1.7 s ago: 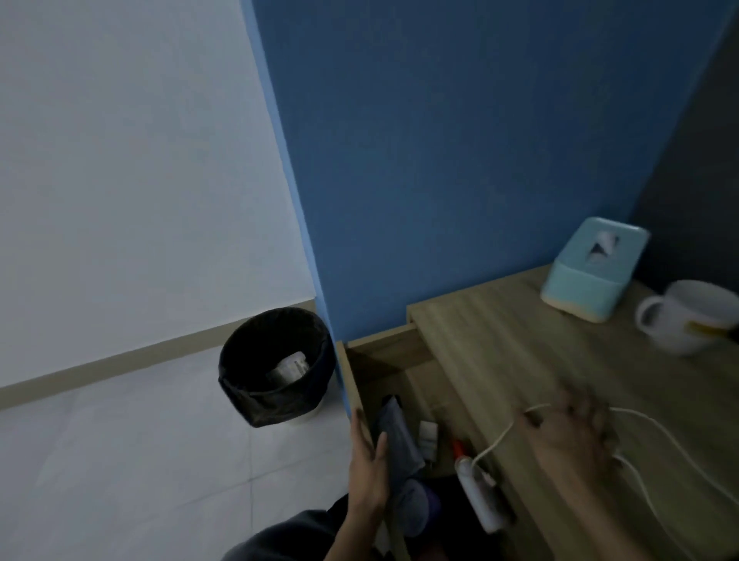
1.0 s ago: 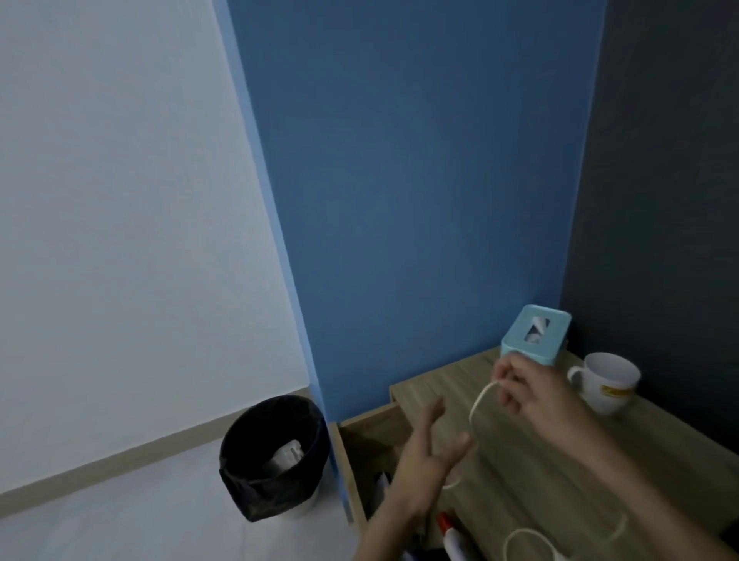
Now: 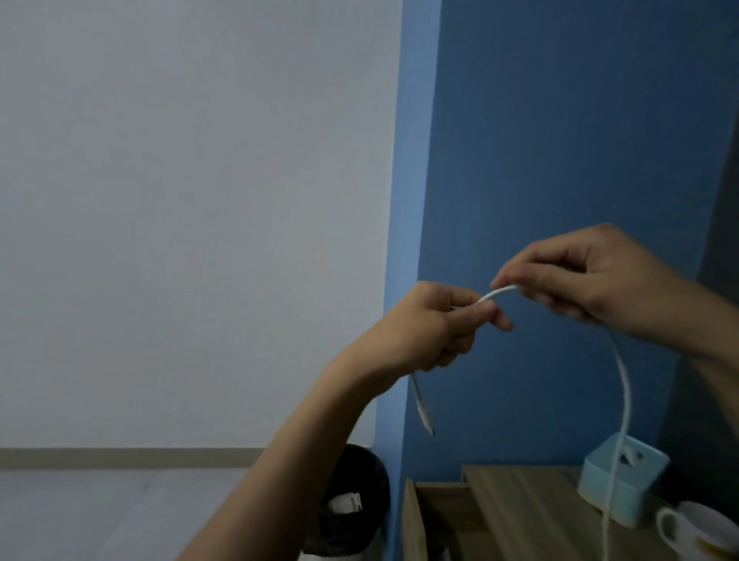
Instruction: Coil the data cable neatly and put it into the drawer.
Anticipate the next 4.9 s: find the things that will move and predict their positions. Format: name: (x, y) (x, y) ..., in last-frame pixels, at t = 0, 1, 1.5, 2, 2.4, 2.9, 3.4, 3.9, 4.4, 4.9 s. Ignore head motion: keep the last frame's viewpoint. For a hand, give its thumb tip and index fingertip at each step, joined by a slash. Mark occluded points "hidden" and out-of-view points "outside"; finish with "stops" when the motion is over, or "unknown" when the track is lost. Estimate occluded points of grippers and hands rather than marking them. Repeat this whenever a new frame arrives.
white USB data cable: (612, 347) (415, 273) (392, 270) (368, 266) (355, 283) (405, 263) (392, 261) (356, 252) (382, 267) (403, 281)
left hand: (486, 300)/(507, 328) (431, 332)/(487, 262) unknown
right hand: (507, 263)/(491, 274) (395, 254)/(402, 262) unknown

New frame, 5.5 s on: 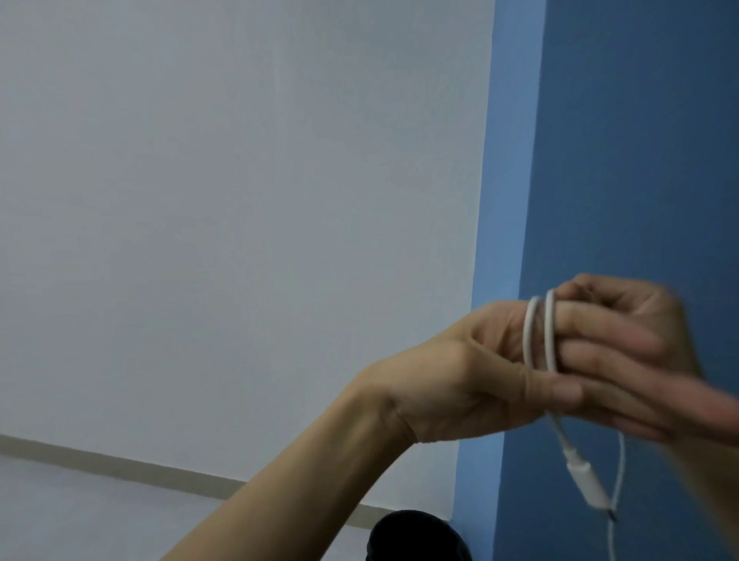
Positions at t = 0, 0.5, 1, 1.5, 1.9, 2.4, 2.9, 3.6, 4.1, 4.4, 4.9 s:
white USB data cable: (543, 353) (498, 295) (540, 355) (555, 334) (568, 368) (501, 316) (539, 368) (509, 325) (521, 352) (553, 386) (515, 332)
left hand: (568, 389)/(674, 362) (518, 324)/(573, 280) (552, 389)/(598, 417) (589, 293)/(670, 371) (585, 344)/(653, 404) (526, 337)/(568, 278) (573, 398)/(623, 429) (535, 331)/(583, 292) (536, 373)/(576, 349) (589, 406)/(623, 470) (562, 324)/(642, 307)
right hand: (521, 318)/(537, 362) (499, 393)/(480, 406) (614, 316)/(571, 360) (587, 246)/(566, 276) (572, 286)/(540, 289) (506, 436)/(482, 434) (556, 328)/(552, 367) (475, 413)/(491, 469) (547, 443)/(577, 471) (568, 344)/(566, 342) (525, 378)/(535, 394)

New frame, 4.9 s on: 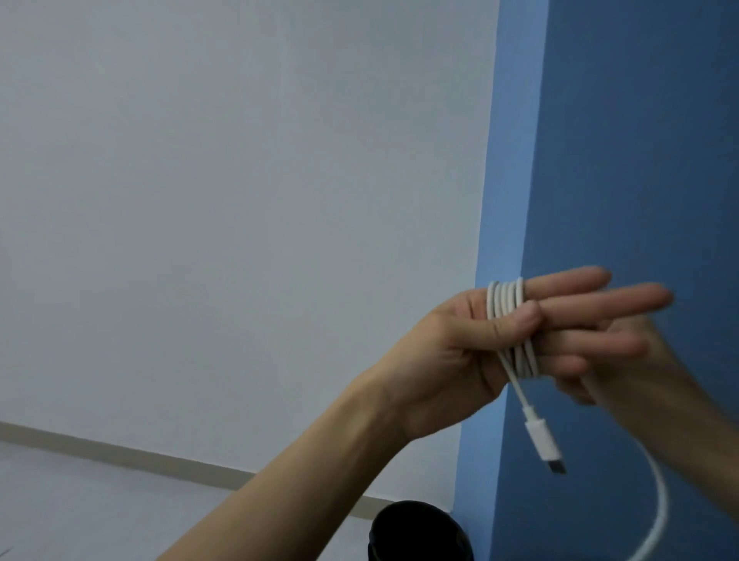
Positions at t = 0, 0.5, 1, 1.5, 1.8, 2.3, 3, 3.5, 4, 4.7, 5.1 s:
white USB data cable: (509, 315) (505, 314) (550, 363) (535, 349) (537, 355) (540, 357) (567, 397) (571, 389) (559, 383) (536, 384) (515, 382)
left hand: (551, 307)/(623, 291) (530, 341)/(566, 315) unknown
right hand: (517, 355)/(526, 369) (583, 373)/(591, 433) (603, 271)/(545, 296) (569, 321)/(496, 304) (558, 377)/(519, 377) (577, 327)/(576, 369) (566, 346)/(564, 389) (598, 310)/(567, 376) (607, 315)/(562, 385) (572, 334)/(564, 403) (521, 379)/(515, 395)

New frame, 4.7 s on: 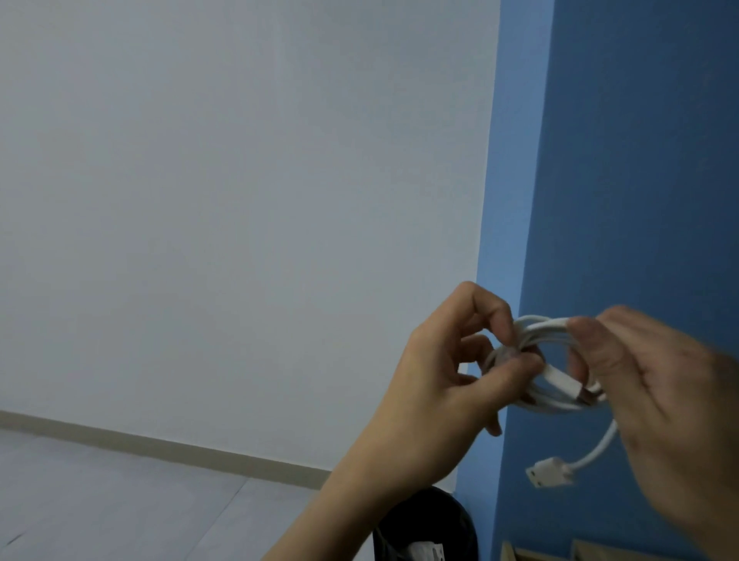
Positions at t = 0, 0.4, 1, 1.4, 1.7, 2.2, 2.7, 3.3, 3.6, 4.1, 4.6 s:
white USB data cable: (548, 364) (526, 363) (527, 360) (513, 365) (514, 362) (566, 392) (562, 397) (538, 385) (555, 381) (571, 384) (567, 382)
left hand: (528, 356)/(508, 350) (493, 343)/(496, 347) (524, 358)/(522, 351) (491, 342)/(489, 350) (506, 354)/(511, 353) (455, 383)/(468, 380) (541, 339)/(540, 351) (523, 332)/(529, 349) (527, 331)/(531, 350) (544, 336)/(546, 356) (544, 348)/(536, 367)
right hand: (590, 310)/(578, 384) (532, 360)/(525, 376) (574, 422)/(528, 387) (501, 385)/(525, 390) (548, 379)/(508, 365) (604, 424)/(594, 421) (545, 359)/(558, 388) (608, 390)/(631, 425) (588, 386)/(632, 401) (508, 364)/(502, 361) (504, 362)/(499, 392)

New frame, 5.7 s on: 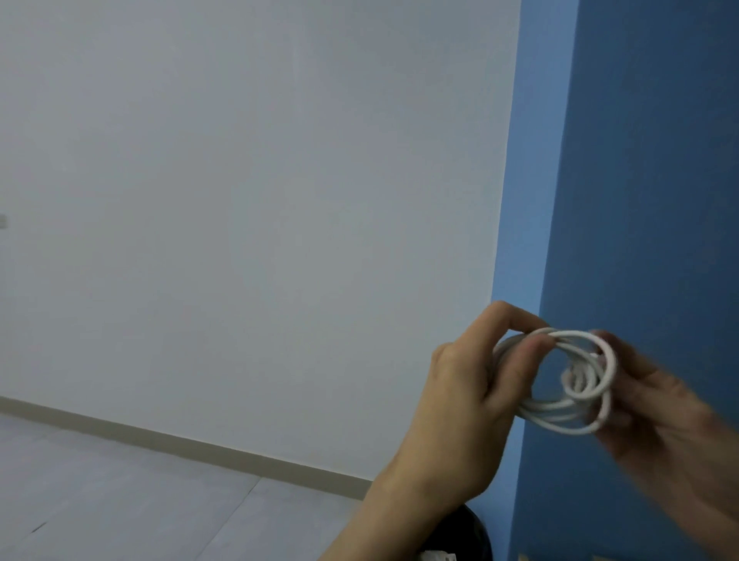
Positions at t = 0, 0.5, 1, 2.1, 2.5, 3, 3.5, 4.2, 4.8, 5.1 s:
white USB data cable: (560, 382) (530, 386) (543, 387) (547, 387) (533, 383) (547, 406) (562, 396) (541, 398) (529, 402) (550, 412)
left hand: (554, 329)/(554, 351) (516, 339)/(522, 361) (532, 337)/(541, 363) (532, 338)/(536, 355) (527, 342)/(528, 356) (534, 359)/(545, 362) (496, 383)/(493, 371) (540, 408)/(551, 370) (511, 383)/(513, 364) (517, 410)/(539, 393)
right hand: (651, 427)/(579, 363) (704, 337)/(613, 317) (580, 419)/(619, 353) (631, 452)/(536, 393) (656, 375)/(624, 372) (642, 433)/(552, 375) (658, 383)/(556, 351) (592, 372)/(550, 361) (567, 380)/(548, 380) (634, 416)/(554, 366)

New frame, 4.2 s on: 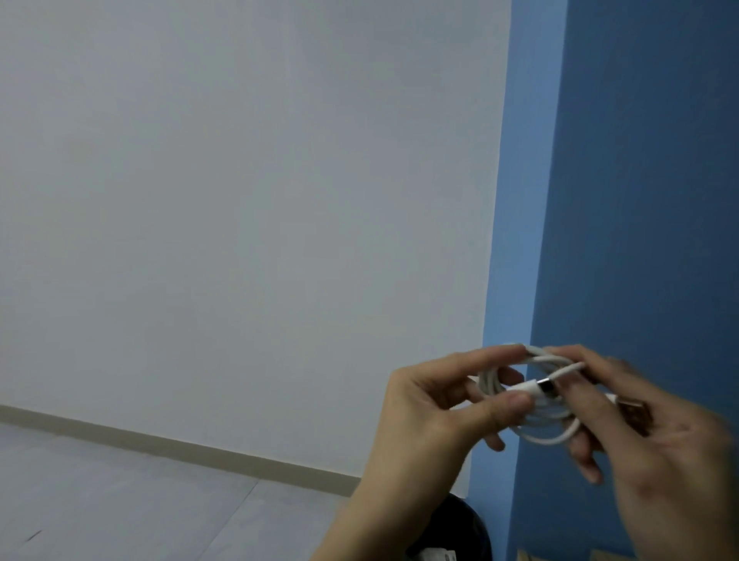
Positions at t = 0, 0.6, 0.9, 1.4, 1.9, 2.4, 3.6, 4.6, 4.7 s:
white USB data cable: (535, 393) (523, 397) (544, 407) (545, 408) (551, 397) (560, 399) (515, 397) (545, 404) (548, 408)
left hand: (534, 404)/(545, 366) (505, 379)/(506, 360) (511, 406)/(533, 388) (528, 415)/(533, 410) (525, 406)/(538, 396) (496, 413)/(510, 422) (497, 348)/(512, 351) (521, 363)/(553, 363) (520, 363)/(554, 367)
right hand: (585, 366)/(543, 356) (560, 375)/(541, 375) (627, 410)/(548, 361) (608, 423)/(530, 365) (576, 488)/(530, 367) (515, 396)/(545, 378) (553, 454)/(543, 472) (678, 379)/(596, 380) (661, 388)/(611, 367)

